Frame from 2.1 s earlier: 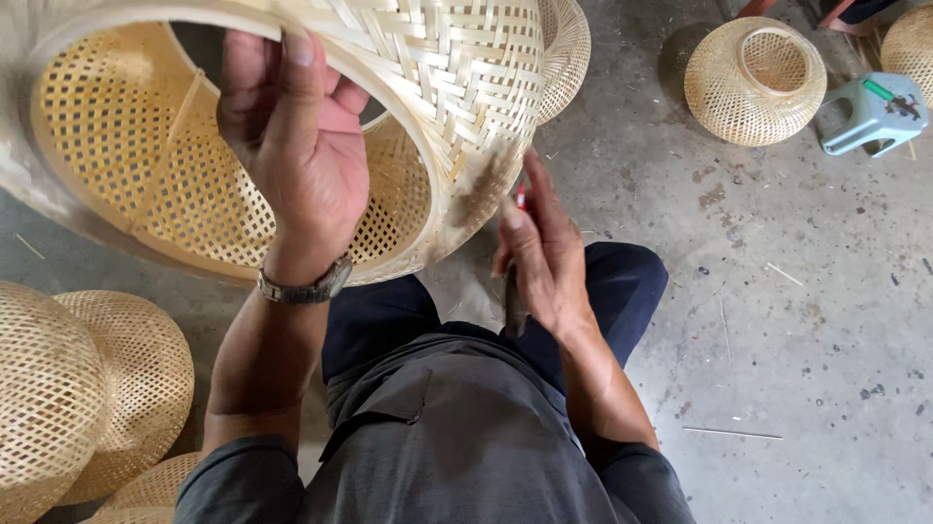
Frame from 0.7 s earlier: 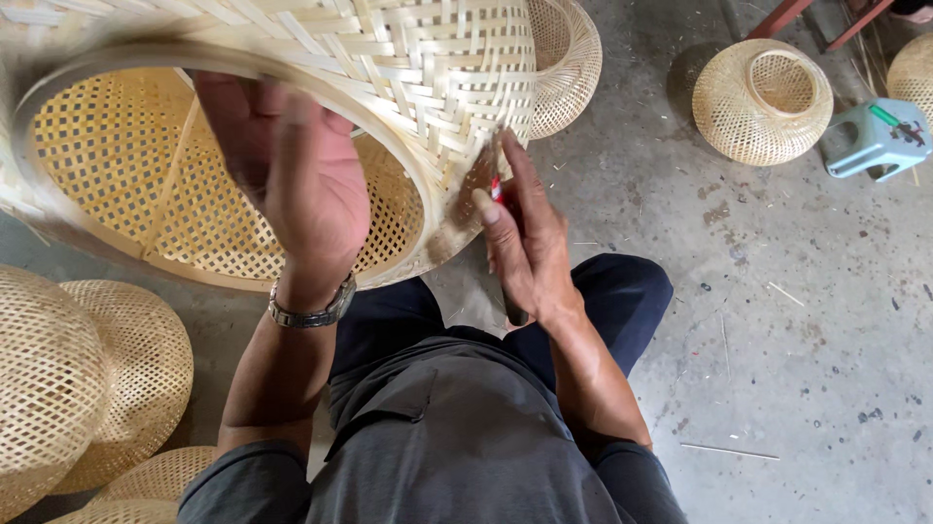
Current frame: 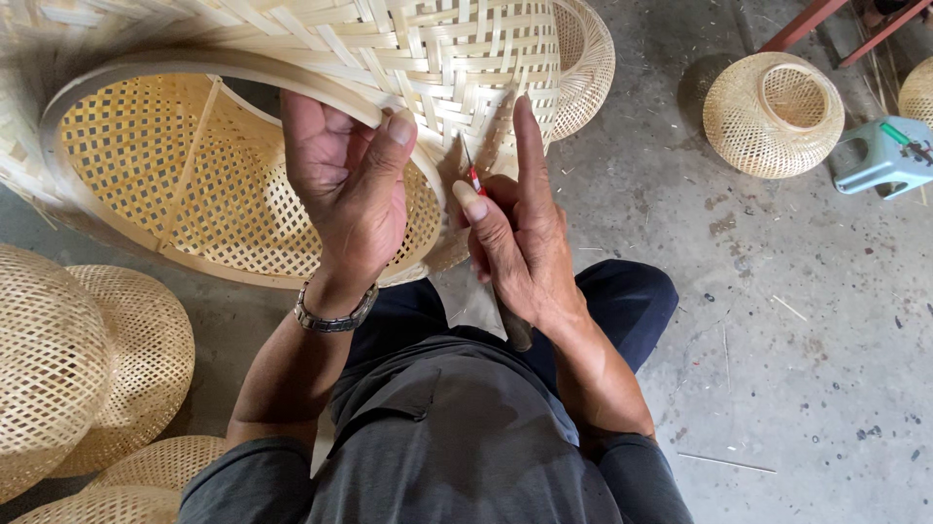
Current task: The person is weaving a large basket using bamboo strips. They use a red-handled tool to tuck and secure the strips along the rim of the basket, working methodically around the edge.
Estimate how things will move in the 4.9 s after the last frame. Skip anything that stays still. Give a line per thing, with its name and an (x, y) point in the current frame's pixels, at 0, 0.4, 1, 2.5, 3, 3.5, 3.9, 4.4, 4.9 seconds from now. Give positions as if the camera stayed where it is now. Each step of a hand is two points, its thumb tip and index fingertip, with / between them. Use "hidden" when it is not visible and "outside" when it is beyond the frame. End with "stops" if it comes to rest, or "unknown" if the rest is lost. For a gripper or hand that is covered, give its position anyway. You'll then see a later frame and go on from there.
large woven bamboo basket: (277, 134) (276, 133) (277, 133) (282, 123) (282, 121) (276, 124) (283, 124) (285, 127) (296, 126)
knife with red-marked blade and wooden handle: (494, 240) (494, 239) (492, 235) (541, 211) (537, 199) (556, 205) (533, 213) (562, 220) (555, 233)
left hand: (402, 124)/(324, 38) (402, 123)/(329, 46) (406, 125)/(334, 53) (397, 113)/(356, 44) (409, 111)/(365, 43) (377, 101)/(347, 37) (389, 96)/(352, 25) (406, 100)/(377, 36) (420, 102)/(400, 53)
right hand: (470, 198)/(534, 102) (489, 189)/(535, 105) (469, 191)/(516, 108) (491, 205)/(524, 108) (486, 191)/(539, 90) (507, 198)/(557, 105) (483, 202)/(526, 106) (477, 201)/(468, 136) (487, 217)/(461, 173)

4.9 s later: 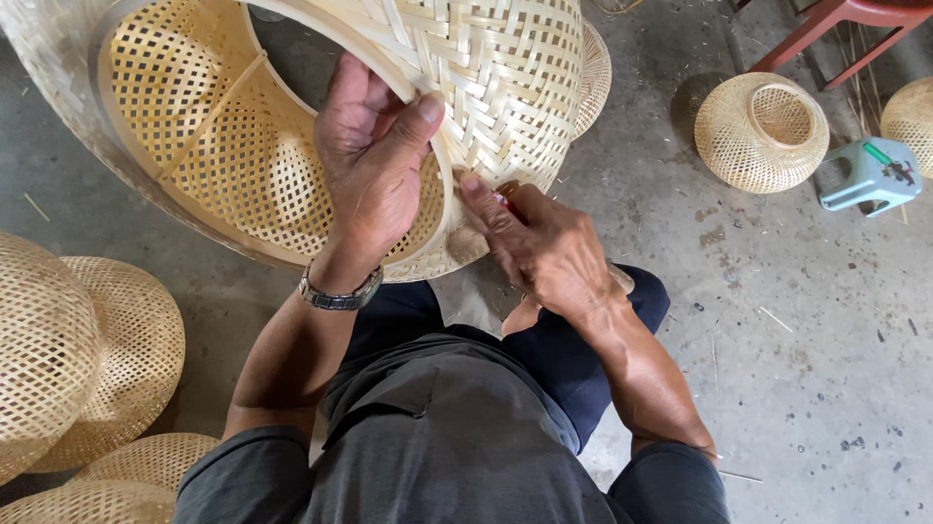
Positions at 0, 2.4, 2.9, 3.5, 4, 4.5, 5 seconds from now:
large woven bamboo basket: (306, 124) (313, 130) (317, 133) (323, 140) (327, 144) stops
knife with red-marked blade and wooden handle: (554, 236) (520, 271) (550, 276) (572, 216) (610, 212) (611, 216) (585, 208)
right hand: (488, 219)/(464, 175) (500, 222)/(504, 200) (563, 213)/(562, 187) (534, 204)/(562, 137) (515, 206)/(544, 113) (514, 207)/(521, 124) (526, 185)/(520, 134)

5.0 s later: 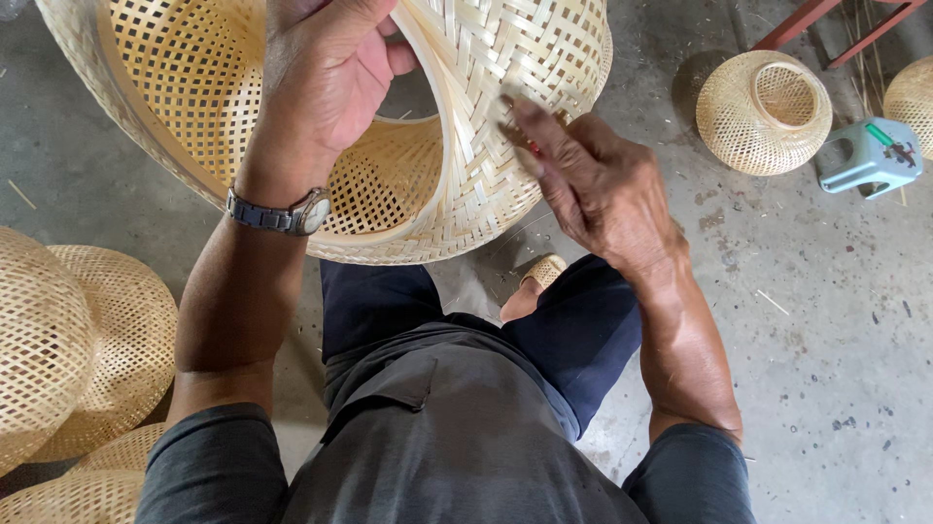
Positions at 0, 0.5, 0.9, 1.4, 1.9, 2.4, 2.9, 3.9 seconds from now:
large woven bamboo basket: (327, 116) (327, 116) (326, 115) (333, 113) (307, 108) (300, 105) (301, 109) (303, 118)
knife with red-marked blade and wooden handle: (590, 182) (606, 183) (617, 187) (613, 187) (597, 212) (601, 199) (569, 203) (562, 209)
right hand: (529, 159)/(523, 104) (524, 182)/(544, 89) (517, 186)/(529, 89) (519, 178)/(503, 121) (502, 205)/(480, 168) (564, 177)/(613, 113) (513, 186)/(564, 102) (488, 198)/(532, 103)

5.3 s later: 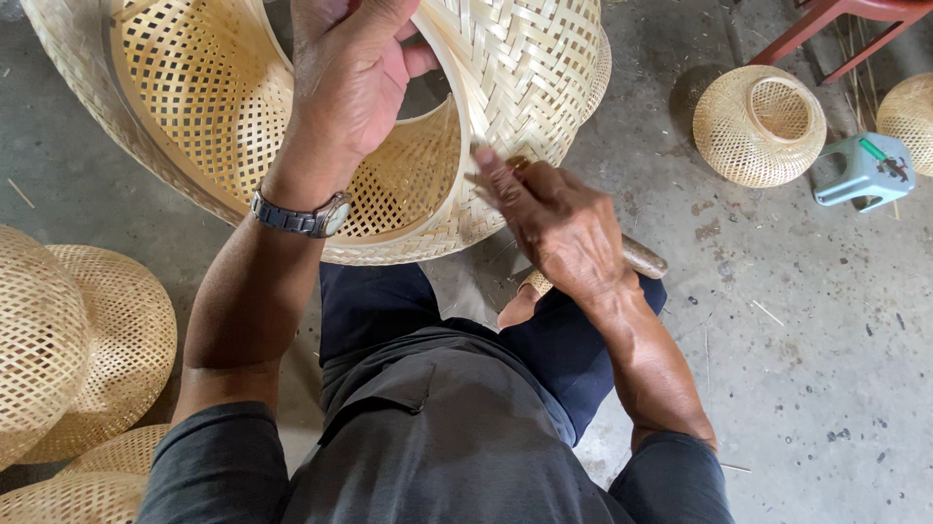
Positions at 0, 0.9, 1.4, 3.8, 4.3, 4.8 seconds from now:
knife with red-marked blade and wooden handle: (571, 215) (569, 208) (560, 198) (545, 235) (543, 227) (559, 216)
left hand: outside outside outside outside/(368, 16) (356, 1)/(362, 18) (381, 23)/(401, 32)
right hand: (494, 199)/(480, 150) (514, 184)/(554, 99) (521, 159)/(537, 107) (530, 211)/(547, 176) (517, 201)/(533, 148) (493, 199)/(542, 114)

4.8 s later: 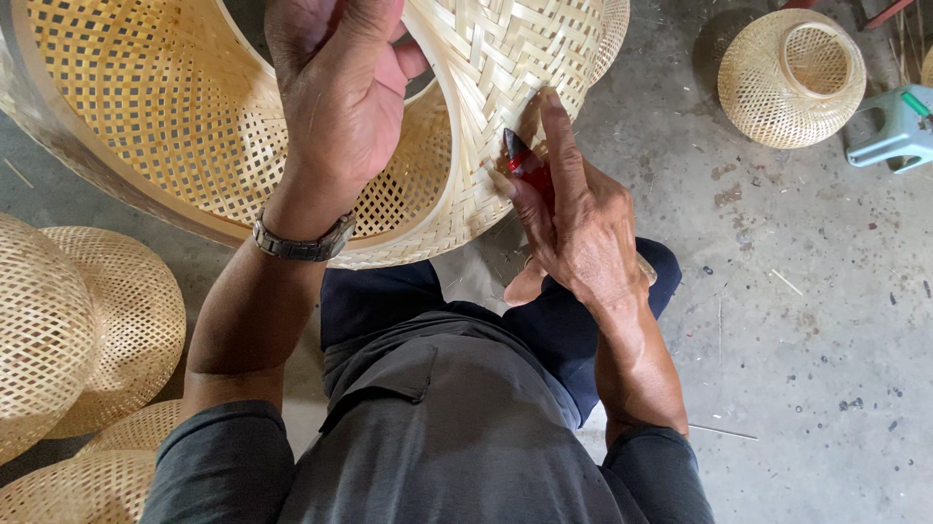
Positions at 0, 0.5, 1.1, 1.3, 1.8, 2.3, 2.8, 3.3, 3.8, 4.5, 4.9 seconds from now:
large woven bamboo basket: (299, 116) (300, 118) (294, 116) (287, 114) (288, 111) (287, 108) (289, 107) (285, 106) (337, 89) (337, 92) (327, 101)
knife with red-marked blade and wooden handle: (571, 207) (580, 213) (556, 217) (535, 253) (542, 207) (530, 209) (524, 202) (603, 192) (636, 183) (560, 241) (530, 238)
left hand: outside/(393, 2) outside outside outside/(383, 5) outside outside outside outside outside outside outside
right hand: (501, 186)/(555, 93) (496, 182)/(512, 110) (481, 209)/(454, 176) (467, 246)/(439, 214) (494, 180)/(534, 89) (472, 187)/(484, 121) (487, 179)/(495, 124) (592, 129)/(607, 103) (605, 142)/(635, 60) (561, 193)/(595, 136) (525, 189)/(579, 123)

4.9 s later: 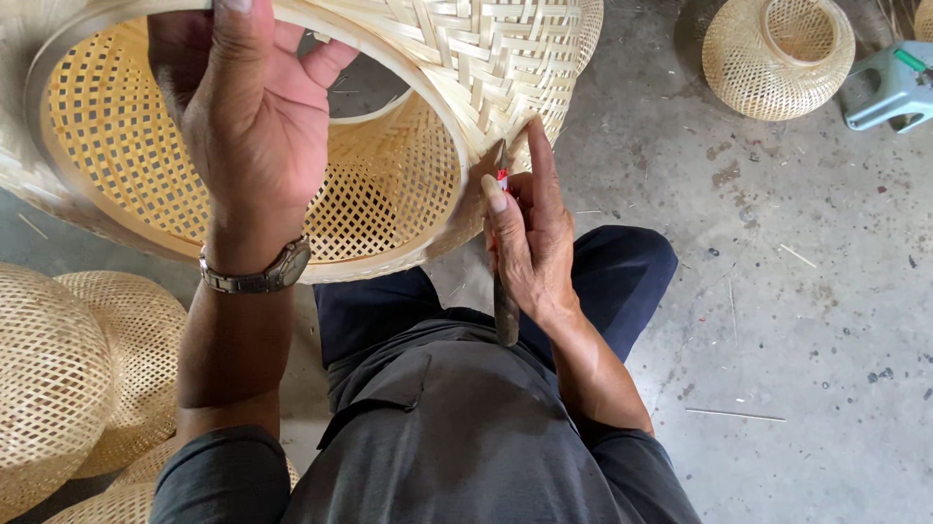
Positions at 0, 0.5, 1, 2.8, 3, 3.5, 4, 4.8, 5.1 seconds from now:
large woven bamboo basket: (284, 128) (280, 133) (274, 132) (265, 126) (264, 128) (265, 125) (272, 133) stops
knife with red-marked blade and wooden handle: (504, 240) (500, 236) (497, 230) (511, 212) (514, 208) (500, 220) (586, 187) (593, 181) (581, 177)
left hand: (234, 12)/outside (266, 39)/(274, 36) (266, 46)/(264, 17) unknown
right hand: (493, 192)/(539, 122) (490, 171)/(524, 123) (512, 168)/(535, 121) (477, 195)/(530, 105) (480, 187)/(532, 100) (460, 210)/(509, 118) (502, 194)/(525, 91) (490, 190)/(477, 108) (493, 166)/(481, 113)

